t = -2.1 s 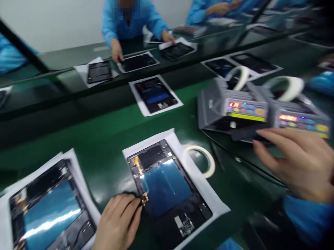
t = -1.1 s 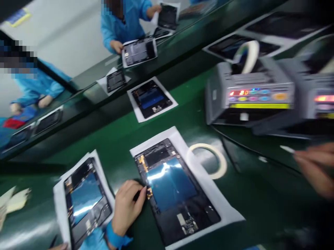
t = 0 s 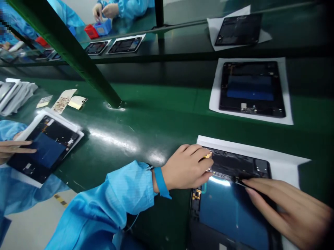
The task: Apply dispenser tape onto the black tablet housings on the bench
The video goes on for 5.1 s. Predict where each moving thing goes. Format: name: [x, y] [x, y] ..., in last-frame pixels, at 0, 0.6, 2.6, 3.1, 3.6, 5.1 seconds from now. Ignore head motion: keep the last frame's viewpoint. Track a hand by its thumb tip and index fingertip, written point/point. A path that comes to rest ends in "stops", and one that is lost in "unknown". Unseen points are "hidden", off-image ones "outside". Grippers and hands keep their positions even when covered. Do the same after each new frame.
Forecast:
small piece of white tape: [240, 183] [241, 184] [239, 173] [208, 177] [234, 172] [213, 148]
right hand: [248, 193]/[240, 186] [250, 191]/[244, 187] [237, 177]/[231, 175] [213, 181]/[208, 177] [239, 176]/[236, 174] [215, 149]/[214, 147]

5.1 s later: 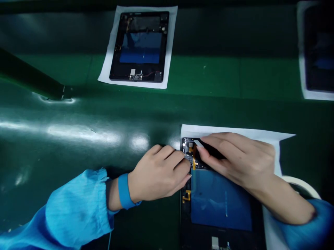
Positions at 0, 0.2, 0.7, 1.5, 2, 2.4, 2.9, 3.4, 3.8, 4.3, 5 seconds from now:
small piece of white tape: hidden hidden hidden hidden outside outside [303, 188] [299, 189] [291, 193] [280, 193] [268, 162]
left hand: [190, 174]/[184, 164] [191, 173]/[185, 164] [190, 175]/[184, 165] [199, 159]/[211, 145] [202, 158]/[211, 144] [199, 159]/[210, 149] [270, 175]/[248, 166] [258, 168]/[240, 162] [250, 166]/[240, 162] [254, 184]/[246, 163] [249, 182]/[242, 163]

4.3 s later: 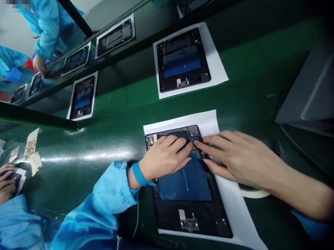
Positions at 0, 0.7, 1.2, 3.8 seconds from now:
small piece of white tape: [199, 159] [197, 139] [197, 140] [186, 147]
right hand: [204, 157]/[197, 143] [201, 139]/[201, 135] [201, 141]/[202, 138] [195, 176]/[184, 150]

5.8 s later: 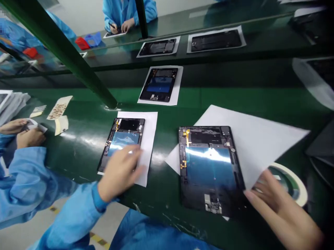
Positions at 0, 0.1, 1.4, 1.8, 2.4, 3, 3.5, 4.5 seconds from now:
black tablet housing on white paper: [159, 85] [159, 85] [152, 81] [147, 80] [238, 171] [208, 167] [219, 166] [210, 173]
small piece of white tape: hidden hidden hidden hidden hidden hidden [283, 166] [191, 123]
left hand: [145, 164]/[141, 150] [180, 207]/[177, 170] [139, 101]/[140, 98] [138, 99]/[138, 102] [233, 235]/[230, 216] [211, 217]/[220, 220] [193, 156]/[188, 149] [190, 152]/[192, 136]

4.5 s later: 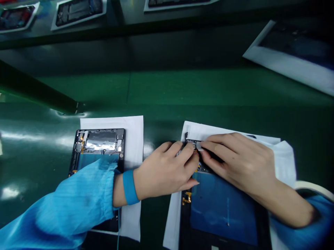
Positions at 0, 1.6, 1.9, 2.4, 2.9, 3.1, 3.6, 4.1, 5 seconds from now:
small piece of white tape: hidden outside [279, 178] [265, 181] [260, 189] [261, 190] [268, 166] [264, 165] [258, 163]
left hand: [196, 181]/[195, 154] [222, 180]/[218, 161] [257, 179]/[244, 170] [270, 174]/[253, 172] [261, 169]/[250, 170] [260, 170]/[250, 170] [259, 168]/[246, 171] [261, 169]/[247, 173] [257, 169]/[244, 172]
right hand: [202, 149]/[202, 146] outside [297, 184]/[274, 170] [279, 181]/[262, 169] [275, 188]/[258, 170] [277, 190]/[262, 171] [278, 172]/[275, 166] [270, 172]/[272, 167] [270, 172]/[261, 171]

